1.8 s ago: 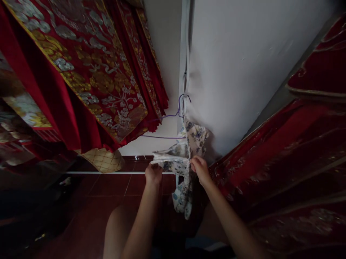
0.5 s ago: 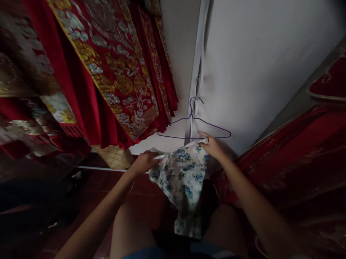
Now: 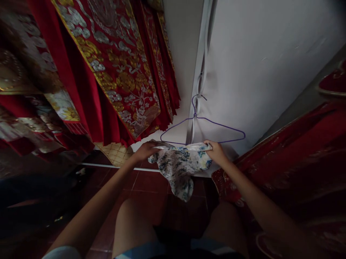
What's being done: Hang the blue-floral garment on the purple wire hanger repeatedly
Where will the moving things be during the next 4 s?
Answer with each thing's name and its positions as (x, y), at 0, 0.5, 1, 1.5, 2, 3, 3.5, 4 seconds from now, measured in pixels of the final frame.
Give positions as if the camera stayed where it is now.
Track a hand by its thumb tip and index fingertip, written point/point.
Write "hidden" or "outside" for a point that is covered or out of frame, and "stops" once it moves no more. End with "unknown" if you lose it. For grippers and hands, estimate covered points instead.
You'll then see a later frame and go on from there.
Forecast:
white garment with blue floral print: (180, 165) (181, 168) (186, 163) (193, 162) (204, 160) (188, 189) (173, 183) (186, 168)
purple wire hanger: (198, 128) (198, 128) (205, 127) (200, 122) (199, 122) hidden (195, 137) (196, 122)
left hand: (160, 149)/(161, 149) (164, 144)/(161, 146) (175, 131)/(174, 130) (172, 126)/(174, 124) (165, 131)/(165, 130) unknown
right hand: (206, 150)/(202, 149) (208, 152)/(204, 151) (207, 152)/(204, 147) (222, 138)/(223, 136) (224, 132)/(220, 132) (201, 172)/(189, 160) (239, 154)/(233, 155) (240, 133)/(235, 134)

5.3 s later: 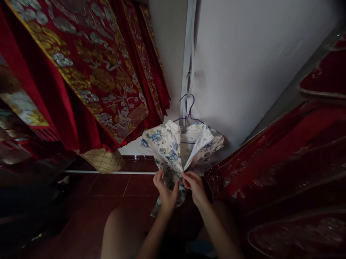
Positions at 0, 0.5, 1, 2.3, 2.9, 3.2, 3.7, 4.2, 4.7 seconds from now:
white garment with blue floral print: (176, 160) (181, 156) (186, 162) (189, 173) (184, 197) (178, 199) (168, 177) (172, 167) (176, 168)
purple wire hanger: (189, 126) (189, 126) (189, 126) (189, 126) (189, 126) (189, 126) (189, 126) (189, 126) (199, 129)
left hand: (176, 181)/(164, 173) (189, 179)/(190, 184) (185, 149)/(186, 140) unknown
right hand: (182, 173)/(184, 180) (189, 146)/(191, 150) (191, 133)/(193, 137) (199, 166)/(200, 171) (184, 184)/(184, 181) (191, 169)/(188, 164) (189, 145)/(190, 149) (196, 149)/(198, 154) (195, 152)/(193, 152)

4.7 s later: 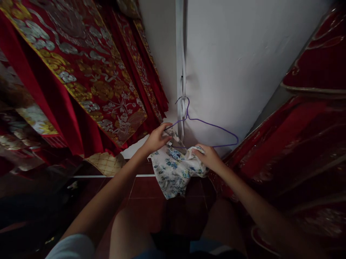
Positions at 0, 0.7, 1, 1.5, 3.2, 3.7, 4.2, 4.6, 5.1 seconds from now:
white garment with blue floral print: (175, 167) (185, 163) (192, 160) (185, 159) (174, 199) (179, 164) (173, 164) (168, 162) (181, 162)
purple wire hanger: (191, 129) (186, 126) (186, 124) (184, 125) (175, 140) (188, 116) (178, 122) stops
left hand: (171, 137)/(174, 127) (162, 130)/(163, 126) (154, 133)/(154, 131) (152, 143)/(148, 138) unknown
right hand: (193, 151)/(191, 151) (222, 138)/(218, 137) unknown

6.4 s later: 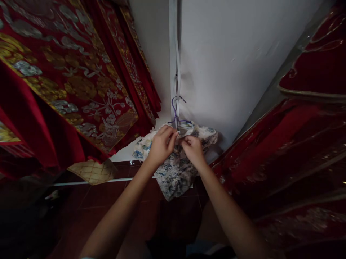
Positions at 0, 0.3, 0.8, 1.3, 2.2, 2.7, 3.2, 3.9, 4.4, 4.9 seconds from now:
white garment with blue floral print: (176, 161) (169, 156) (179, 177) (187, 202) (160, 184) (163, 177) (167, 177) (168, 171) (174, 166) (180, 162)
left hand: (178, 132)/(179, 134) (127, 136)/(131, 139) (158, 169)/(161, 169) (192, 191)/(198, 188) (130, 159)/(131, 154) (134, 144)/(139, 139) (132, 146)/(137, 141) (152, 135)/(158, 129) (138, 133)/(139, 128) (140, 150)/(138, 141)
right hand: (180, 141)/(182, 146) (178, 157)/(180, 161) (188, 181)/(192, 188) (189, 176)/(180, 191) (176, 143)/(176, 140) (180, 149)/(186, 155) (181, 151)/(186, 157) (200, 145)/(212, 125) (205, 142)/(210, 146) unknown

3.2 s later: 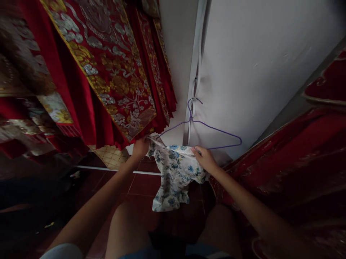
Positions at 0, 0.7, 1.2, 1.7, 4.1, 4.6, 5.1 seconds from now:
white garment with blue floral print: (176, 171) (178, 166) (184, 162) (190, 160) (178, 164) (177, 157) (179, 159)
purple wire hanger: (195, 132) (192, 127) (189, 125) (189, 123) (194, 121) stops
left hand: (148, 139)/(152, 135) (167, 130)/(172, 126) (155, 127)/(156, 124) (154, 143)/(153, 135) unknown
right hand: (192, 149)/(197, 156) (212, 146)/(227, 128) (217, 143)/(222, 148) unknown

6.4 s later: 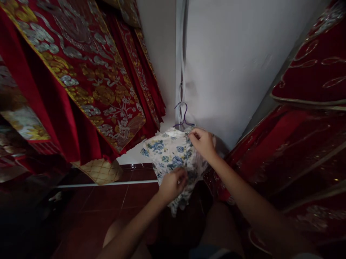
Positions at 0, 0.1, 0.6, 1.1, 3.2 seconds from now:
white garment with blue floral print: (176, 160) (178, 156) (182, 159) (186, 169) (174, 181)
left hand: (185, 177)/(187, 179) (184, 163)/(186, 164) (156, 128)/(158, 131) unknown
right hand: (191, 135)/(191, 140) (192, 135)/(192, 140) (186, 152)/(187, 157) (193, 168)/(193, 173) (188, 152)/(192, 159)

